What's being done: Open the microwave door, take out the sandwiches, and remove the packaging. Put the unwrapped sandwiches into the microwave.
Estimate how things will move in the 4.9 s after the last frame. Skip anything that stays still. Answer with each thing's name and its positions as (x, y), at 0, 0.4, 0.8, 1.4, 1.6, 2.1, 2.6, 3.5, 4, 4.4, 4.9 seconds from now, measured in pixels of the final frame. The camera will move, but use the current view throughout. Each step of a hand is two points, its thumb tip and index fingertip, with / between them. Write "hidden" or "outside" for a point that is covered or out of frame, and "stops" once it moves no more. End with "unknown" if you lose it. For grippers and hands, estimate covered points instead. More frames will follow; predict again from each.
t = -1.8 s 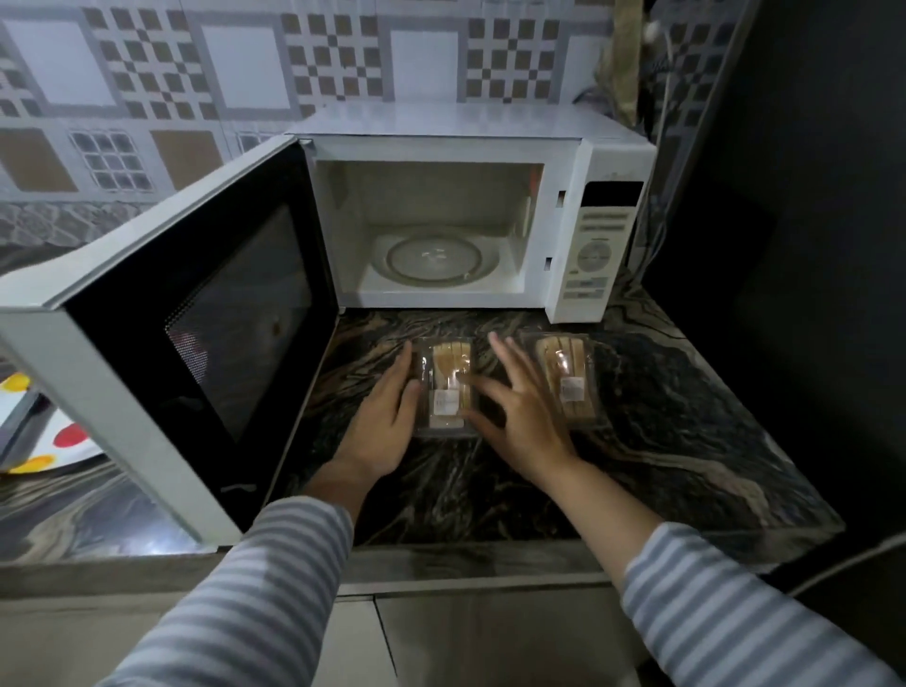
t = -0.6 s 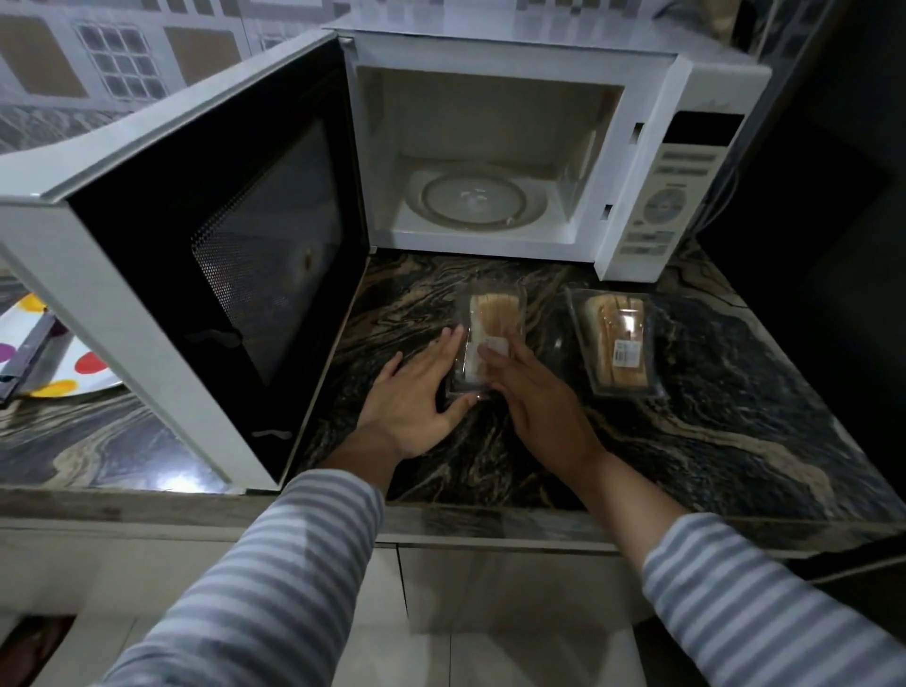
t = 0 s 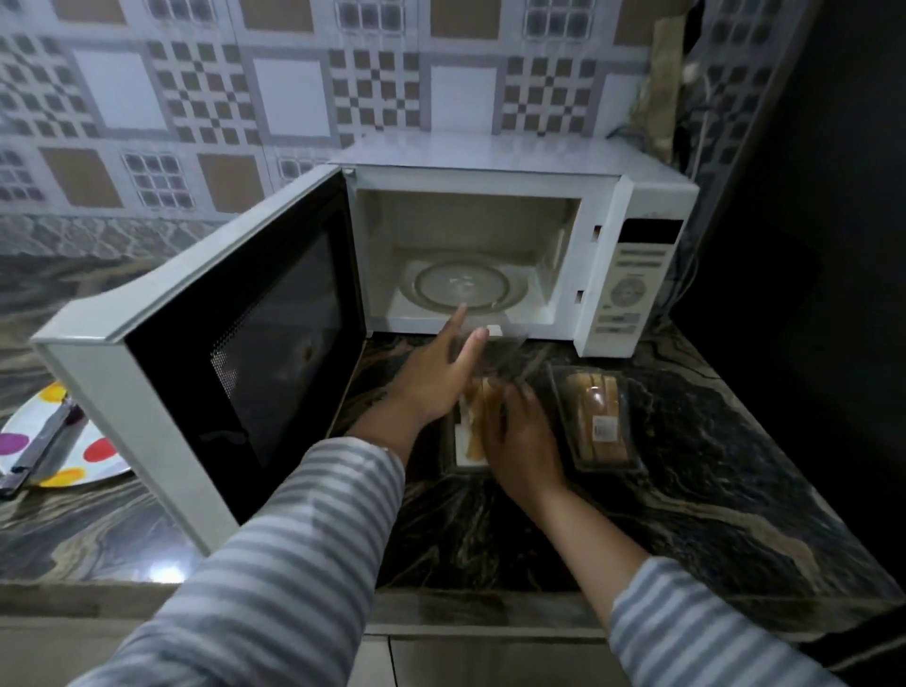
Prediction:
triangular sandwich: (481, 418) (469, 405) (515, 436) (566, 460) (555, 422) (513, 294) (444, 268) stops
left hand: (488, 327)/(468, 302) (482, 316)/(470, 304) (482, 368)/(476, 342) (470, 470)/(466, 415) (470, 457)/(461, 405) (437, 358)/(429, 351) (431, 374)/(425, 352) (421, 346)/(424, 343) (582, 398)/(576, 362) (606, 466)/(566, 396) (604, 470)/(567, 417)
right hand: (487, 408)/(486, 387) (467, 392)/(471, 377) (512, 418)/(520, 387) (566, 448)/(579, 411) (557, 408)/(567, 376) (510, 279)/(514, 259) (437, 255)/(439, 243) (484, 308)/(487, 289) (627, 434)/(616, 412) (617, 470)/(605, 432) (608, 470)/(599, 460)

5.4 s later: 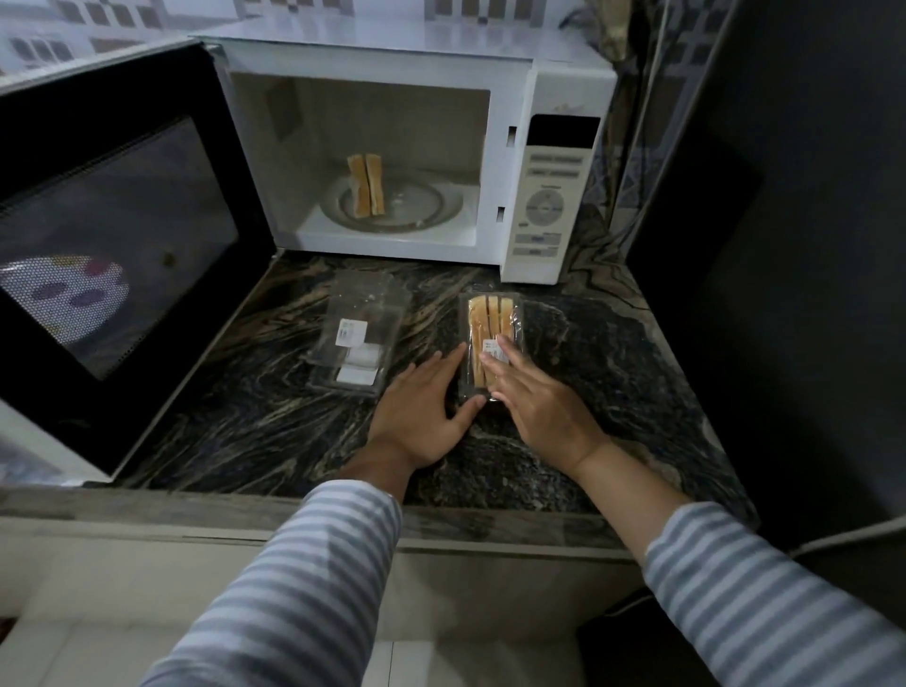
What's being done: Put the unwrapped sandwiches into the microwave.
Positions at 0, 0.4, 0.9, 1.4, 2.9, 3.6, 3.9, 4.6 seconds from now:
triangular sandwich: (491, 336) (491, 336) (494, 327) (482, 319) (522, 276) (417, 202) (409, 182) (405, 186)
clear plastic sandwich container: (493, 344) (497, 341) (503, 307) (495, 297) (501, 346) (482, 333) stops
left hand: (481, 391)/(463, 335) (487, 384)/(467, 328) (497, 238)/(493, 230) (487, 242)/(492, 242) (474, 353)/(494, 307) (332, 297)/(336, 269) (335, 296)/(338, 278) (336, 296)/(339, 276)
right hand: (498, 388)/(489, 357) (509, 376)/(497, 351) (471, 327)/(494, 296) (481, 310)/(485, 299) (503, 246)/(525, 200) (394, 179)/(415, 160) (400, 162)/(417, 149) (397, 157)/(410, 139)

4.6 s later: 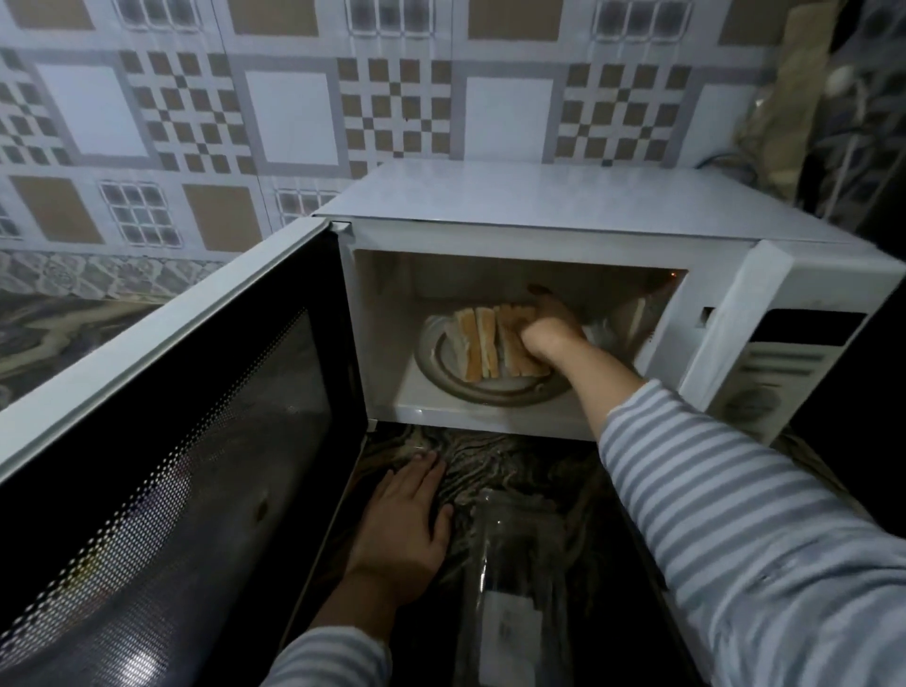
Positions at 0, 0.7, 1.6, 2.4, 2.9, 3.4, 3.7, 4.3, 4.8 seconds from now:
clear plastic sandwich container: (515, 595) (513, 613) (518, 620) (565, 673) (526, 654) (526, 654) (526, 654) (529, 596) (536, 573)
clear plastic sandwich container: (711, 626) (711, 626) (711, 626) (728, 620) (699, 579) (697, 619) (698, 634) (706, 629) (710, 583)
left hand: (451, 504)/(443, 460) (483, 586)/(486, 554) outside/(482, 622) (633, 665)/(622, 587) (734, 652)/(688, 574) outside/(687, 632) outside/(687, 643) (590, 646)/(546, 556) (611, 614)/(553, 506)
right hand: (516, 314)/(526, 289) (528, 599)/(549, 540) outside/(559, 660) (744, 660)/(718, 616) (772, 645)/(761, 599) outside/(769, 671) outside/(771, 680) (681, 660)/(761, 572) (686, 610)/(790, 518)

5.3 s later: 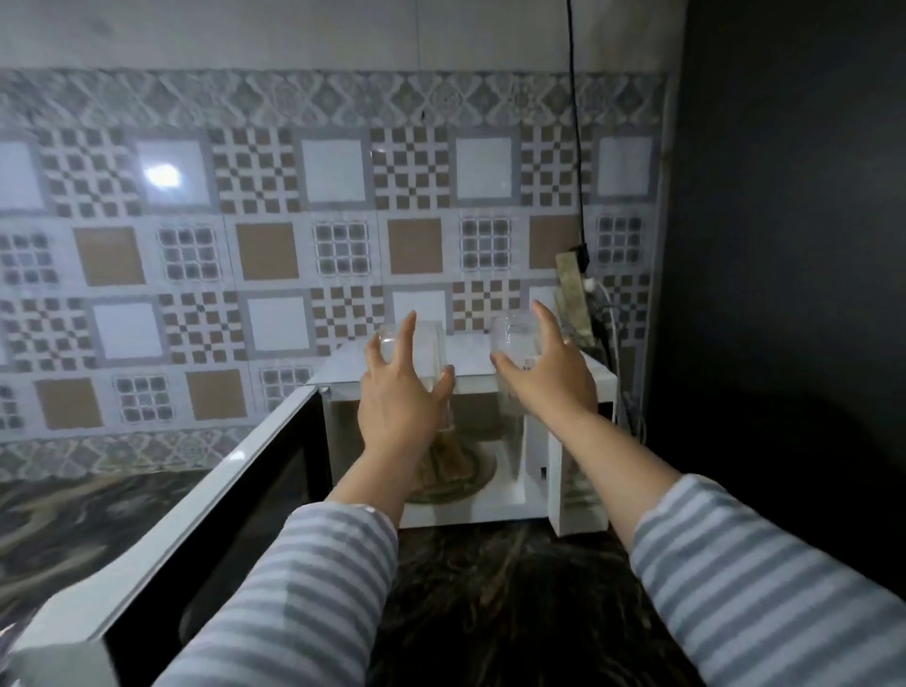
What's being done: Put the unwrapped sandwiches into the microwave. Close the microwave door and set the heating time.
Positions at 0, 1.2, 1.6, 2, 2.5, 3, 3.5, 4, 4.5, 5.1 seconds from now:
white microwave door with dark window: (219, 545) (219, 545) (219, 545) (219, 545) (219, 545) (285, 578) (387, 539) (425, 489) (420, 469) (419, 463)
clear plastic sandwich container: (517, 347) (486, 336) stops
left hand: (448, 365)/(408, 312) (444, 385)/(410, 343) outside/(404, 623) outside outside outside/(187, 505) (482, 606)/(431, 437) (573, 512)/(524, 449) (555, 508)/(542, 449) (541, 494)/(544, 438)
right hand: (494, 347)/(537, 297) (471, 381)/(497, 353) (483, 656)/(509, 630) outside outside/(58, 600) outside/(203, 548) (476, 544)/(502, 454) (560, 454)/(561, 394) (555, 435)/(561, 380) (548, 436)/(553, 380)

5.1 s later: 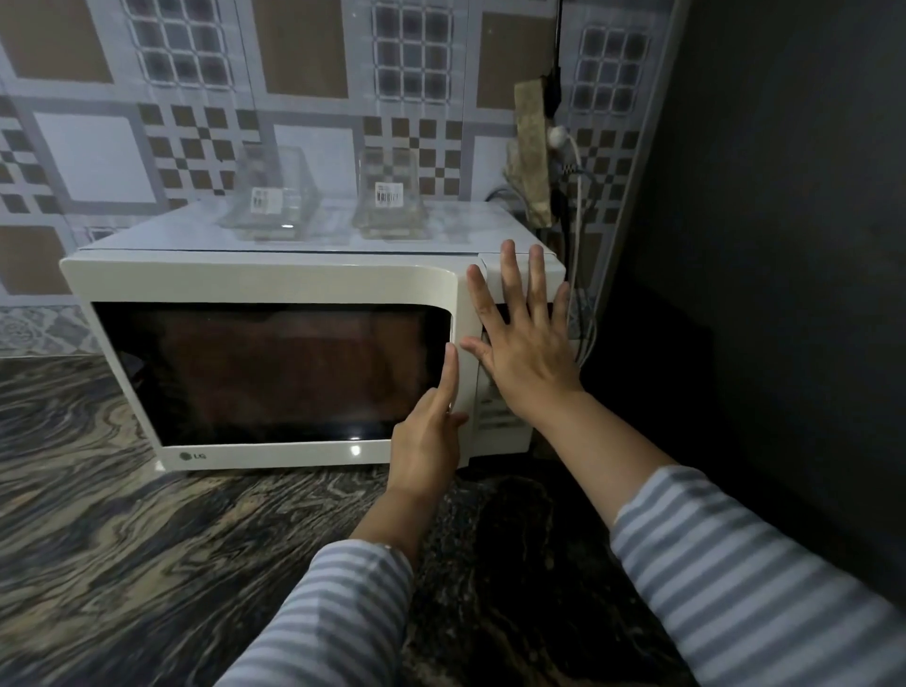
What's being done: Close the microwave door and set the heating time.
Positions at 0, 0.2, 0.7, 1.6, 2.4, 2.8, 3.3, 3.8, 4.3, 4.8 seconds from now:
left hand: (447, 412)/(449, 345) (448, 412)/(450, 343) (458, 434)/(452, 356) (467, 515)/(443, 465) stops
right hand: (460, 341)/(474, 262) (460, 338)/(474, 260) (471, 356)/(479, 291) (486, 456)/(507, 404) (492, 430)/(511, 377) (482, 477)/(492, 426) (480, 519)/(491, 477) (481, 519)/(491, 476) (481, 519)/(491, 476) (492, 454)/(505, 404)

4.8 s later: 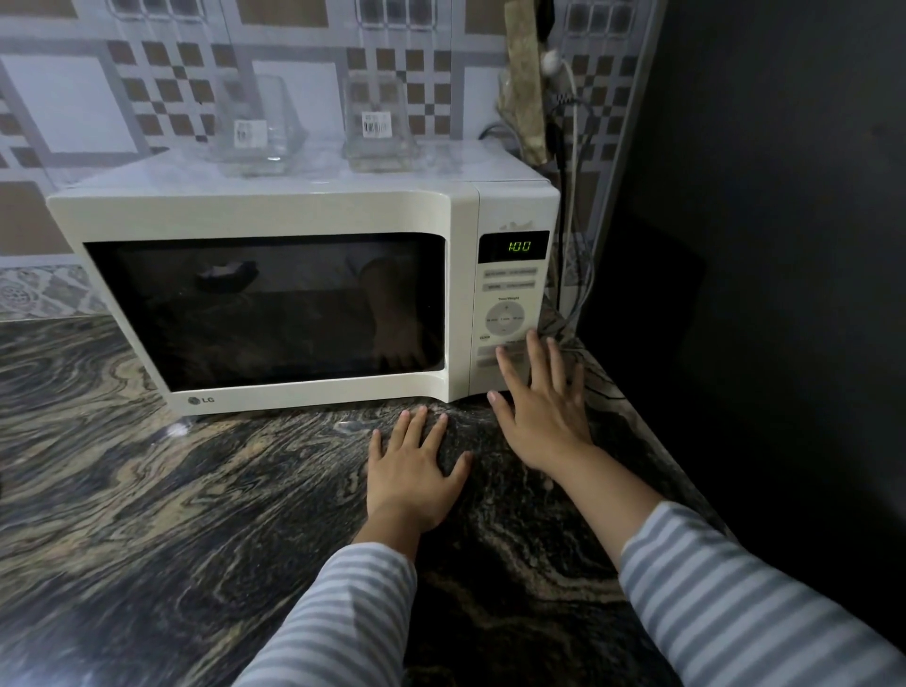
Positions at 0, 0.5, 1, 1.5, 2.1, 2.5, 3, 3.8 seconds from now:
white microwave door with dark window: (276, 306) (276, 306) (276, 306) (277, 311) (283, 316) (287, 315) (279, 335) (77, 465)
left hand: (468, 448)/(443, 405) (469, 446)/(443, 402) (472, 352)/(439, 277) (461, 328)/(452, 247) (476, 350)/(447, 254) (332, 231)/(291, 165) (311, 247)/(285, 185) outside
right hand: (492, 388)/(503, 339) (496, 391)/(506, 341) (488, 299)/(494, 236) (457, 232)/(450, 159) (455, 249)/(452, 169) (442, 231)/(443, 158) (418, 261)/(434, 193) outside

